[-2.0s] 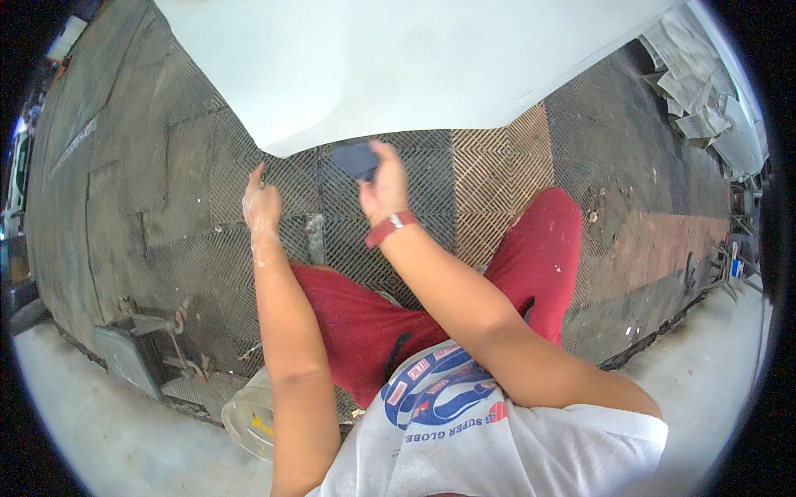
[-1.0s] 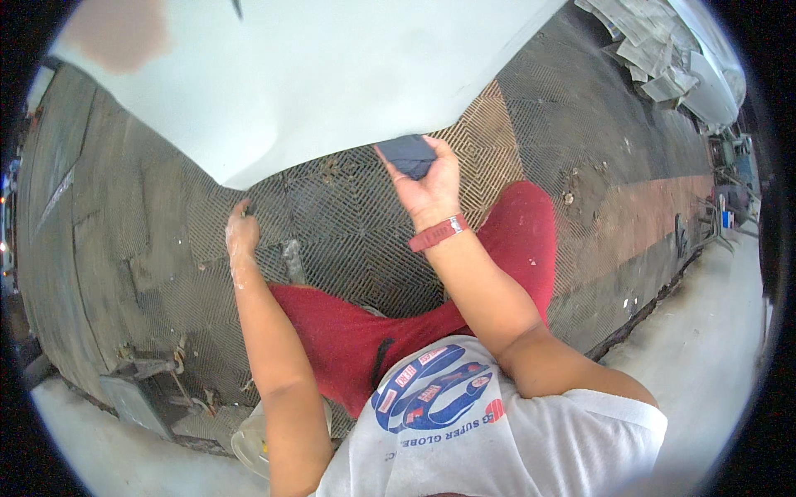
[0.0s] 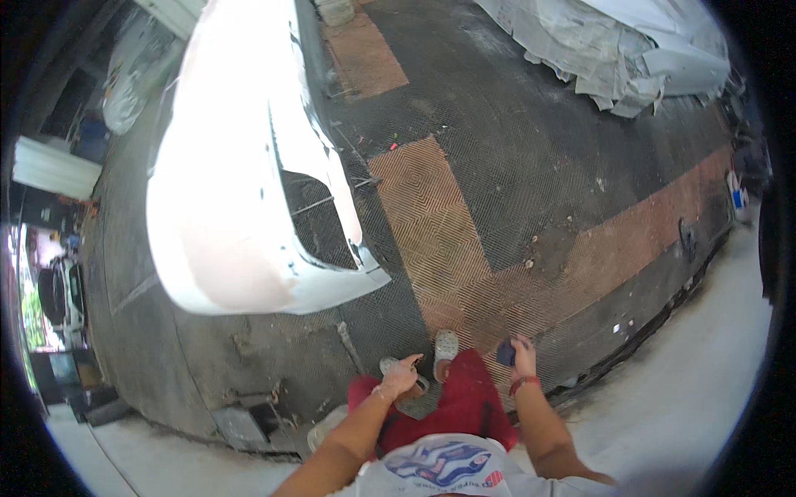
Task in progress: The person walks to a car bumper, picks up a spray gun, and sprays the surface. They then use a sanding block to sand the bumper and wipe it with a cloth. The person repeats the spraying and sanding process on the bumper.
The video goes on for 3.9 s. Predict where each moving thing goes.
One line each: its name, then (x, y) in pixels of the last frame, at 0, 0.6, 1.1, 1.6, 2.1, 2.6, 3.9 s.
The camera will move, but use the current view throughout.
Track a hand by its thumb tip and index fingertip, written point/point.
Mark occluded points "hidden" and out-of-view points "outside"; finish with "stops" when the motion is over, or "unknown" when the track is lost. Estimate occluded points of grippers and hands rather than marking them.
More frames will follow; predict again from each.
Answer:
dark blue cloth: (506, 353) (565, 285) (602, 252) (572, 85) outside hidden outside
small dark sanding block: (412, 365) (464, 259) (446, 131) (408, 98) (399, 73) outside hidden
left hand: (413, 365)/(421, 353) (463, 271)/(470, 250) (445, 137)/(447, 126) (409, 96)/(405, 103) (404, 67)/(400, 77) outside outside
right hand: (512, 339)/(515, 333) (583, 264)/(579, 258) (595, 235)/(600, 231) (588, 142)/(596, 153) outside (507, 0)/(512, 5) outside

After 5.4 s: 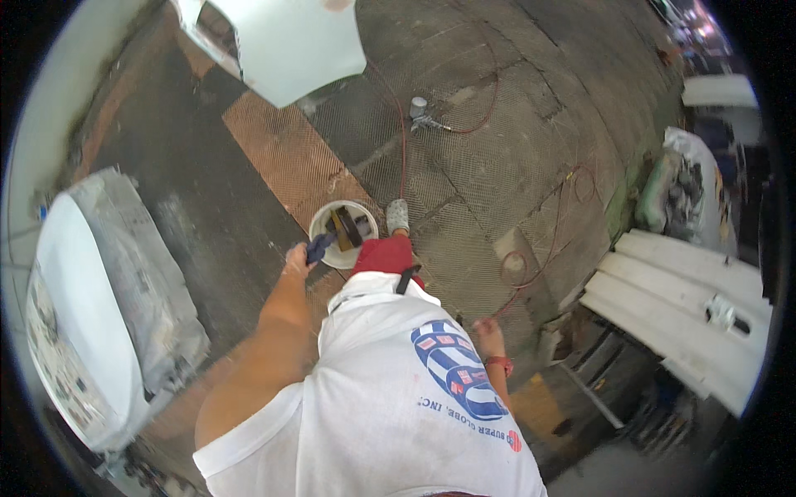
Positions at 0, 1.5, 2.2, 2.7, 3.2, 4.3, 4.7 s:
dark blue cloth: (318, 247) (376, 224) stops
silver spray gun with cup: (422, 114) (418, 114) (435, 117) (458, 93) (464, 29) (359, 59) (376, 65)
left hand: (309, 243)/(310, 240) (382, 220)/(366, 240) (424, 163)/(440, 154) (425, 123)/(442, 117) (477, 92)/(475, 89) (328, 106)/(342, 112) (327, 91)/(342, 80)
right hand: (478, 323)/(484, 319) (432, 124)/(434, 116) (456, 150)/(445, 142) (470, 126)/(445, 110) (469, 62)/(447, 55) (371, 88)/(367, 88) (374, 89)/(375, 85)

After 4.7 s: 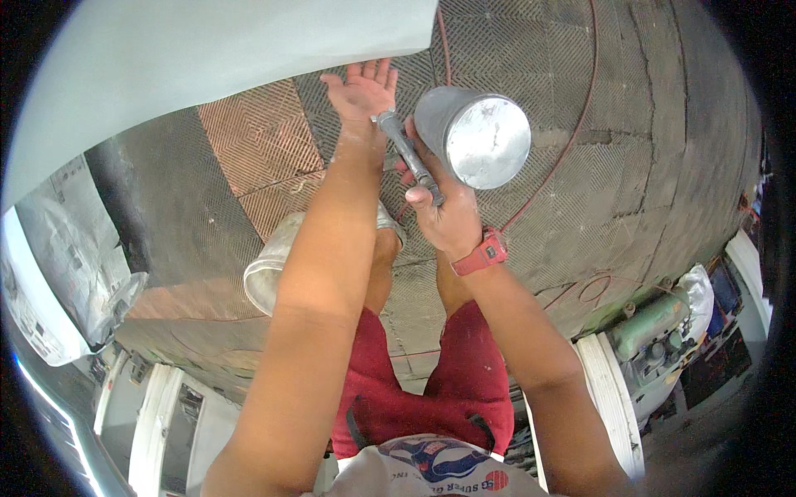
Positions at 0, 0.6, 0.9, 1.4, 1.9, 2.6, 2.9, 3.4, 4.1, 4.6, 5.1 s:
silver spray gun with cup: (442, 147) (385, 144) (309, 156) (315, 167) (427, 143) (430, 102) (358, 114) (264, 148) (411, 119) (451, 116) (285, 171)
left hand: (313, 71)/(363, 44) (260, 82)/(311, 40) (182, 136)/(211, 83) (193, 141)/(210, 93) (306, 85)/(365, 51) (313, 75)/(378, 44) (257, 95)/(307, 49) (166, 146)/(194, 95) (304, 80)/(360, 47) (319, 69)/(376, 40) (193, 135)/(226, 84)
right hand: (400, 196)/(417, 135) (345, 204)/(361, 142) (276, 226)/(292, 148) (284, 232)/(302, 156) (388, 184)/(400, 126) (391, 127)/(409, 86) (318, 158)/(341, 97) (234, 207)/(252, 136) (369, 159)/(392, 106) (412, 145)/(426, 105) (255, 226)/(278, 153)

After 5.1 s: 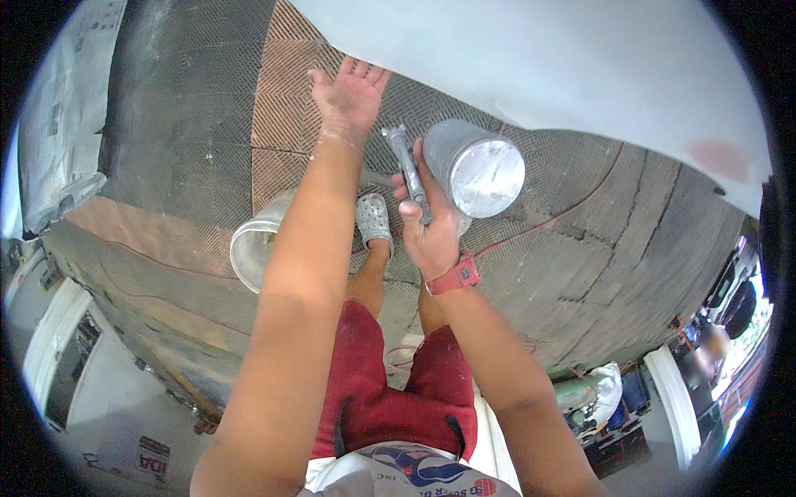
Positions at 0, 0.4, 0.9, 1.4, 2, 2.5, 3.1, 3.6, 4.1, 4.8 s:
silver spray gun with cup: (442, 170) (403, 177) (456, 260) hidden (126, 440) hidden hidden hidden hidden hidden
left hand: (304, 67)/(360, 45) (274, 47)/(330, 37) (233, 18)/(295, 29) unknown
right hand: (401, 200)/(422, 147) (348, 229)/(380, 156) (368, 348)/(406, 221) unknown

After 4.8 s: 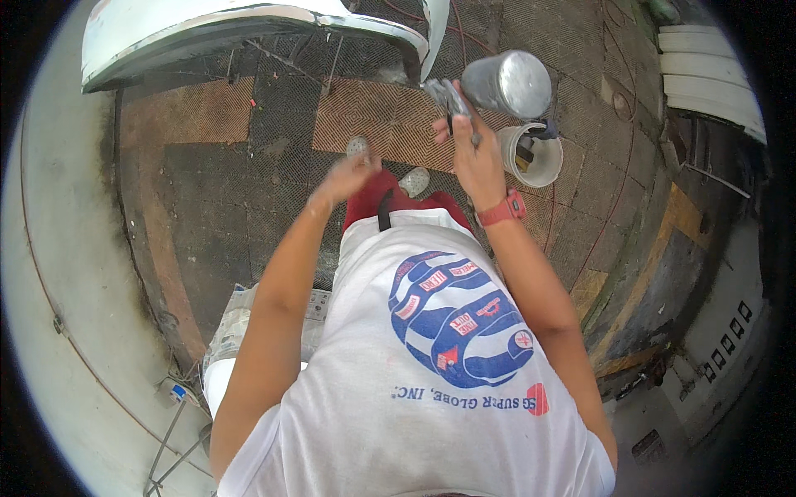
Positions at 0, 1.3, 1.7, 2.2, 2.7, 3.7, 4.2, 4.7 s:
silver spray gun with cup: (483, 93) (505, 79) (524, 58) (528, 53) (526, 50) (500, 27) (532, 60) (535, 66)
left hand: (375, 163)/(370, 156) (407, 45)/(348, 43) (449, 49)/(389, 45) (458, 79)/(420, 77) (447, 51)/(423, 59) (372, 37)/(371, 34) (464, 73)/(428, 71) (448, 67)/(420, 71)
right hand: (454, 113)/(455, 88) (487, 110)/(472, 71) (525, 86)/(493, 63) (536, 81)/(506, 67) (535, 72)/(504, 90) (500, 51)/(466, 39) (536, 83)/(513, 94) (541, 86)/(514, 99)

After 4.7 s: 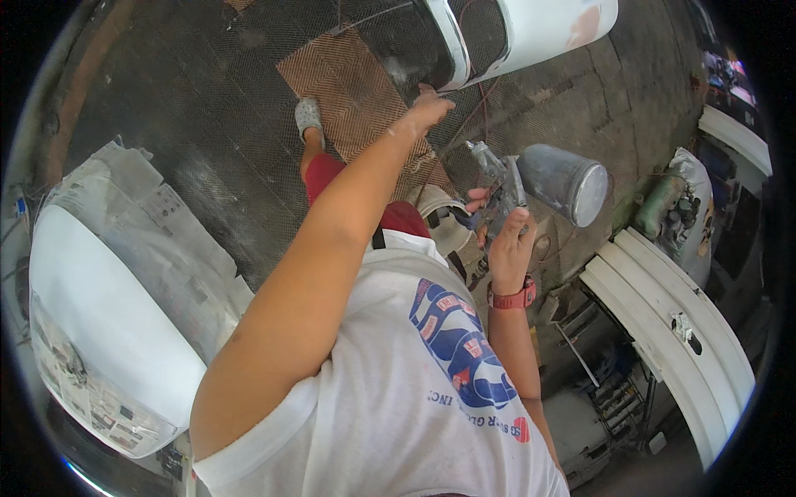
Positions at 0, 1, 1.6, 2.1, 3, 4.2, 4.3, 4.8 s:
silver spray gun with cup: (535, 184) (535, 170) (509, 175) (501, 186) (499, 186) (575, 218) (574, 218) (571, 224)
left hand: (453, 106)/(426, 86) (450, 49)/(403, 27) (415, 97)/(399, 81) (403, 125)/(436, 102) (399, 110)/(429, 99) (441, 56)/(485, 22) (446, 68)/(489, 34) (474, 68)/(518, 40)
right hand: (526, 204)/(487, 186) (507, 196)/(502, 148) (477, 194)/(480, 163) (476, 201)/(475, 173) (480, 204)/(473, 175) (539, 251)/(546, 200) (540, 249)/(548, 199) (545, 249)/(543, 196)

